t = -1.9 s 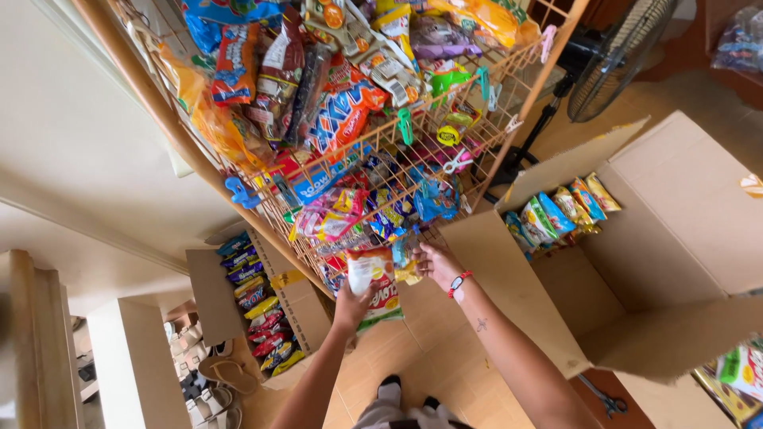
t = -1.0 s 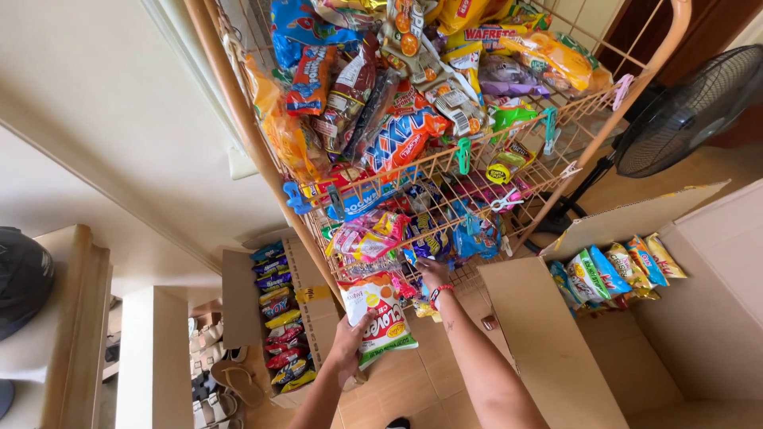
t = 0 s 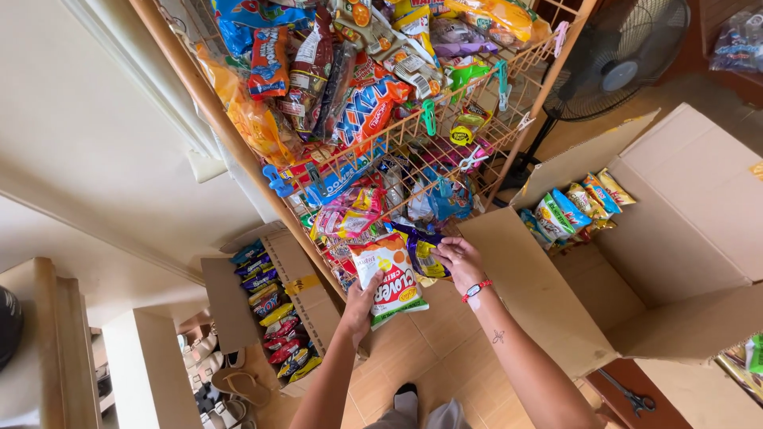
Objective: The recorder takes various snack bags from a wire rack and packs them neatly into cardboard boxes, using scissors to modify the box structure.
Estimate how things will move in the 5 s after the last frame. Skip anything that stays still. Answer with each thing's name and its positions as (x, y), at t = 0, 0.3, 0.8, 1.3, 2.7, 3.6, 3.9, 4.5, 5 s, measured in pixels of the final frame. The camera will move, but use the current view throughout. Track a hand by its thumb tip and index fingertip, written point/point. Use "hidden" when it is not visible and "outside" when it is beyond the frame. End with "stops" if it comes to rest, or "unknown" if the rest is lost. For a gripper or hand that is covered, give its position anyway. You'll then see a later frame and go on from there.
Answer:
white and orange Clover Chips bag: (389, 279) (387, 278) (390, 271) (429, 251) (593, 232) (622, 269) (612, 277) (612, 297) (542, 253)
purple and yellow snack bag: (422, 248) (421, 242) (438, 240) (475, 251) (716, 240) (634, 273) (623, 256) stops
left hand: (381, 274)/(383, 277) (380, 272)/(382, 272) (373, 261)/(384, 265) (413, 238)/(430, 242) (610, 218)/(605, 222) (619, 264)/(630, 252) (609, 270)/(610, 260) (615, 268)/(638, 253) (586, 214)/(590, 205)
right hand: (442, 246)/(443, 243) (446, 245)/(447, 242) (468, 249)/(474, 246) (441, 294)/(443, 277) (687, 240)/(719, 258) (620, 287)/(631, 292) (624, 296)/(627, 298) (605, 296)/(588, 290) (528, 263)/(519, 259)

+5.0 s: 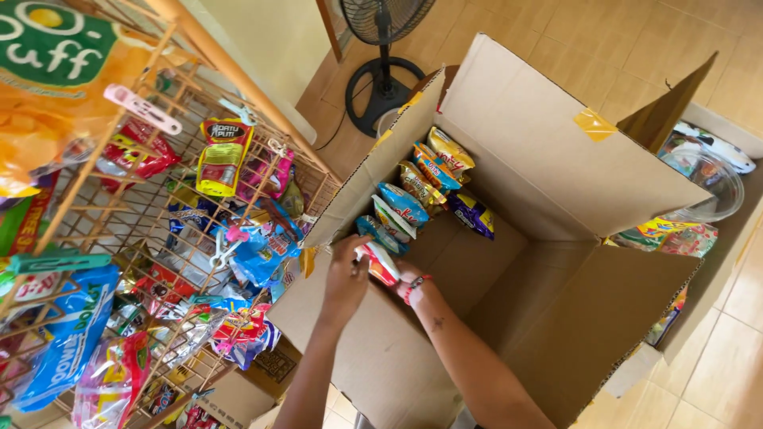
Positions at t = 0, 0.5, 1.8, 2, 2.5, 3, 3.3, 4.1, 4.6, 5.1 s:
white and orange Clover Chips bag: (379, 262) (366, 236) stops
red Moby snack bag: hidden hidden hidden hidden hidden hidden hidden (211, 317) (241, 373) (245, 377)
left hand: (368, 257)/(370, 239) (384, 271)/(380, 246) (307, 374)/(299, 343) outside/(231, 407) outside (221, 386)/(224, 378) (224, 362)/(222, 350) (205, 372)/(179, 359) (252, 392)/(214, 362) (228, 376)/(233, 366)
right hand: (382, 261)/(374, 257) (396, 245)/(404, 233) (361, 306)/(351, 295) (289, 379)/(272, 378) (251, 389)/(245, 389) (240, 329)/(237, 326) (227, 324)/(224, 306) (237, 319)/(235, 310) (256, 359)/(257, 356) (256, 309)/(249, 299)

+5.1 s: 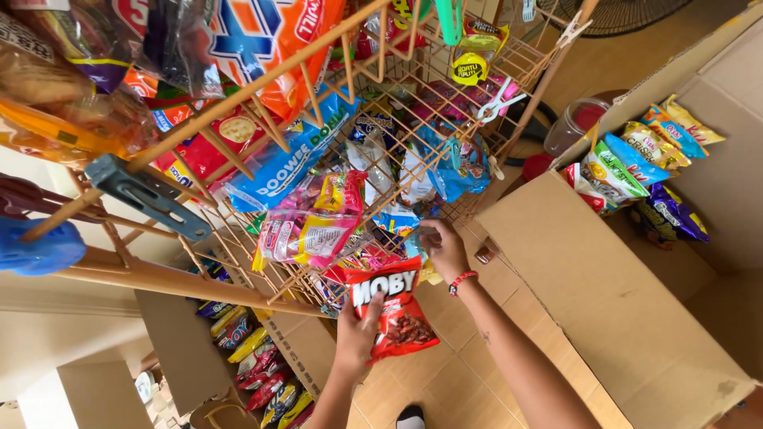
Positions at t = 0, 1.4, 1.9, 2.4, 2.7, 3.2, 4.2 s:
red Moby snack bag: (391, 310) (461, 358) (655, 339) (720, 197) (704, 173) (659, 200) (730, 124)
blue snack bag with yellow lettering: (397, 222) (480, 292) (665, 284) (736, 247) outside (702, 228) hidden
left hand: (379, 296)/(375, 294) (441, 321)/(449, 319) (643, 286)/(650, 274) (717, 175)/(711, 175) (698, 152)/(685, 147) (683, 170)/(676, 182) (744, 81)/(731, 99)
right hand: (421, 238)/(419, 224) (492, 317)/(488, 290) (661, 318)/(686, 296) outside outside (757, 216)/(753, 220) (632, 205)/(639, 192)

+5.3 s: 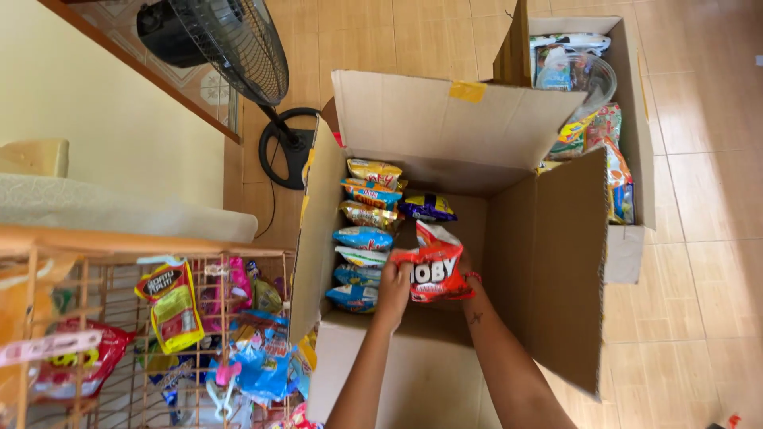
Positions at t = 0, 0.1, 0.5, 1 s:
white and orange Clover Chips bag: (438, 236) (437, 241) (423, 215) (425, 207)
red Moby snack bag: (429, 273) (427, 281) (440, 280) (428, 233)
left hand: (409, 261)/(413, 259) (407, 267)/(412, 262) (420, 270)/(424, 262) (418, 234)/(413, 224)
right hand: (443, 256)/(440, 247) (440, 251)/(439, 242) (435, 229)/(446, 217) (448, 234)/(443, 240)

